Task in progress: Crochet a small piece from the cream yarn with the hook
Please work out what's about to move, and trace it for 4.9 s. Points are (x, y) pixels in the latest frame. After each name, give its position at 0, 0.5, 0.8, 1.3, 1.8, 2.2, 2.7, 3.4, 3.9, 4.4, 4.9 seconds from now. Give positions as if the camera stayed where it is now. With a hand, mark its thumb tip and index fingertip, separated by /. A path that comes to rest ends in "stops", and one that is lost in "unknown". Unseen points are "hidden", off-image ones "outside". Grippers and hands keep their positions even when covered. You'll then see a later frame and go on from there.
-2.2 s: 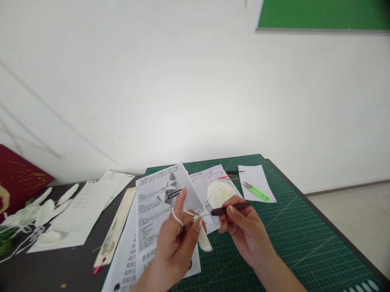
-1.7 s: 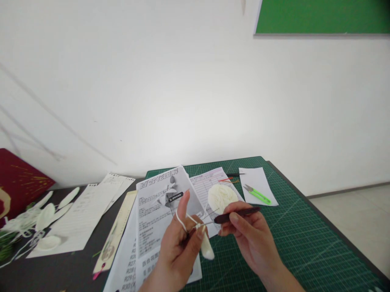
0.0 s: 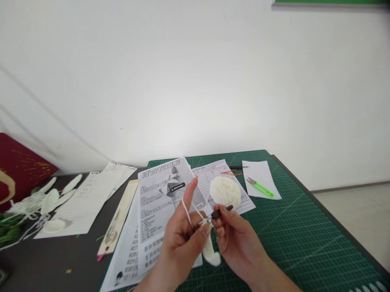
dark-handled crochet hook: (219, 213) (217, 213) (217, 214) (241, 212) (252, 220) (253, 217) (248, 217) (240, 214) (230, 216) (249, 219) (260, 226)
small cream crocheted piece: (210, 249) (214, 251) (215, 251) (210, 254) (209, 257) (208, 265) (198, 261) (197, 262) (193, 267) (200, 269) (210, 258)
left hand: (207, 222)/(191, 182) (207, 222)/(191, 184) (206, 224)/(191, 185) (203, 221)/(188, 182) (202, 223)/(190, 184) (209, 232)/(206, 187) (208, 245)/(216, 192) (208, 246)/(220, 194) (203, 252)/(220, 196) (211, 243)/(216, 193) (214, 229)/(215, 189)
right hand: (222, 211)/(215, 209) (221, 209)/(213, 211) (218, 208)/(213, 212) (243, 206)/(236, 212) (249, 219)/(243, 216) (251, 210)/(243, 221) (248, 205)/(244, 222) (242, 199)/(241, 215) (229, 198)/(229, 217) (249, 205)/(250, 221) (252, 219)/(251, 239)

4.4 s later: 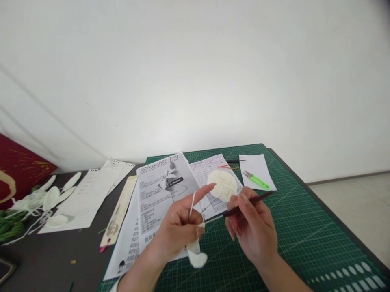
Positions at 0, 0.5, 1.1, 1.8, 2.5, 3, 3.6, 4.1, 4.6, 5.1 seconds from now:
dark-handled crochet hook: (240, 208) (250, 214) (233, 207) (219, 212) (210, 218) (254, 216) (232, 202) (231, 203) (232, 200) (233, 197)
small cream crocheted piece: (194, 255) (204, 244) (195, 262) (187, 272) (182, 276) (203, 243) (204, 225) (202, 223) (202, 222) (197, 221)
left hand: (205, 231)/(210, 185) (208, 219)/(210, 182) (210, 237)/(217, 192) (203, 249)/(213, 198) (203, 251)/(209, 195) (204, 215)/(206, 179) (198, 208)/(191, 174) (196, 204)/(179, 169) (197, 203)/(195, 177) (196, 198)/(187, 172)
right hand: (240, 195)/(241, 210) (242, 208)/(241, 226) (233, 190)/(237, 204) (217, 198)/(219, 211) (208, 201)/(211, 218) (248, 210)/(242, 221) (228, 198)/(224, 199) (227, 203)/(223, 199) (229, 199)/(223, 197) (229, 196)/(223, 194)

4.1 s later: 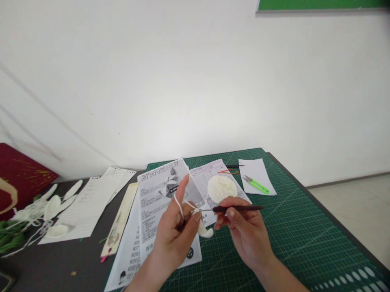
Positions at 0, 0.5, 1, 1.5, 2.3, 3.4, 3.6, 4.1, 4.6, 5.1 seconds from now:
dark-handled crochet hook: (232, 209) (232, 207) (233, 203) (231, 205) (232, 205) (236, 208) (239, 216) (238, 226) (239, 218) (252, 231)
small cream crocheted piece: (204, 230) (203, 228) (199, 228) (198, 232) (197, 230) (202, 222) (200, 214) (198, 225) (200, 224) (208, 248)
left hand: (198, 211)/(180, 177) (199, 210)/(196, 184) (197, 205)/(189, 179) (194, 207)/(181, 179) (200, 208)/(190, 177) (195, 207)/(189, 180) (194, 211)/(190, 179) (198, 207)/(188, 178) (203, 208)/(188, 176) (215, 228)/(212, 190)
right hand: (227, 209)/(223, 205) (229, 206)/(224, 204) (230, 202)/(223, 201) (227, 204)/(223, 198) (229, 205)/(224, 200) (231, 208)/(227, 203) (228, 216)/(223, 212) (225, 225)/(221, 219) (227, 218)/(223, 215) (221, 234)/(205, 191)

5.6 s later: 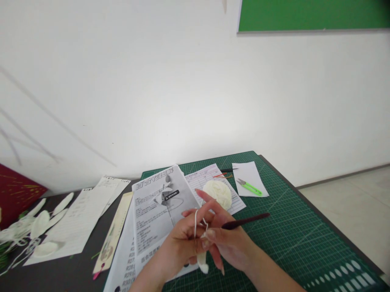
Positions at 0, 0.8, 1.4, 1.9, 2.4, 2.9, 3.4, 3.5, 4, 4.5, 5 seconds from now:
dark-handled crochet hook: (235, 224) (227, 247) (221, 256) (222, 253) (222, 233) (229, 232) (223, 218) (224, 218) (225, 214) (232, 206) (243, 195)
small cream crocheted piece: (202, 258) (186, 240) (195, 253) (194, 247) (186, 234) (191, 241) (192, 236) (194, 235) (208, 234) (214, 226) (236, 233)
left hand: (211, 238)/(210, 197) (193, 220)/(194, 188) (204, 230)/(205, 197) (206, 228)/(203, 196) (190, 215)/(181, 185) (195, 220)/(194, 187) (195, 218)/(195, 193) (196, 217)/(192, 188) (206, 217)/(194, 189) (200, 210)/(199, 191) (176, 201)/(180, 204)
right hand: (209, 234)/(198, 194) (211, 221)/(211, 209) (206, 224)/(203, 229) (218, 216)/(212, 219) (215, 214)/(202, 208) (215, 231)/(211, 229) (218, 216)/(214, 216) (217, 217)/(214, 214) (204, 220)/(203, 214) (206, 211)/(206, 211) (218, 217)/(222, 219)

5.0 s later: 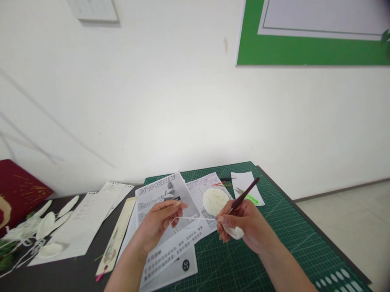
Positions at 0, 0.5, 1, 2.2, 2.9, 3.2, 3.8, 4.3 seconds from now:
dark-handled crochet hook: (241, 199) (232, 199) (233, 196) (237, 202) (240, 205) (239, 205) (235, 201) (230, 202)
small cream crocheted piece: (234, 231) (231, 233) (228, 224) (219, 213) (208, 219) (211, 216) (202, 220) (202, 220)
left hand: (181, 204)/(184, 207) (200, 193)/(215, 199) (175, 194)/(193, 187) (218, 205)/(209, 183) (215, 206)/(212, 189) (214, 205)/(207, 185) (204, 203)/(192, 183) (203, 202)/(190, 183)
right hand: (219, 217)/(222, 220) (215, 226)/(219, 227) (213, 214)/(218, 217) (213, 202)/(214, 202) (215, 204)/(216, 203) (215, 203)/(215, 204) (232, 197)/(230, 201) (228, 200)/(226, 200)

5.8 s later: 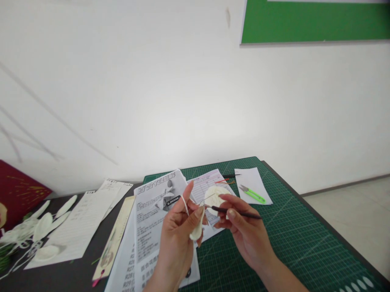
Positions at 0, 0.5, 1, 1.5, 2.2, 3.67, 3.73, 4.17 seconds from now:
dark-handled crochet hook: (233, 213) (239, 210) (244, 213) (246, 212) (253, 218) (253, 213) (257, 217) (262, 221)
small cream crocheted piece: (197, 230) (200, 233) (201, 237) (199, 239) (194, 245) (195, 249) (194, 250) (200, 247)
left hand: (205, 206)/(192, 182) (209, 207)/(196, 184) (213, 211)/(201, 187) (212, 212)/(200, 187) (211, 219)/(208, 192) (212, 229)/(213, 200) (212, 229)/(213, 200) (218, 225)/(215, 197)
right hand: (230, 212)/(225, 200) (234, 215)/(233, 206) (238, 219)/(238, 211) (243, 218)/(244, 209) (249, 222)/(249, 218) (255, 217)/(250, 212) (256, 222)/(252, 218) (257, 227)/(255, 222)

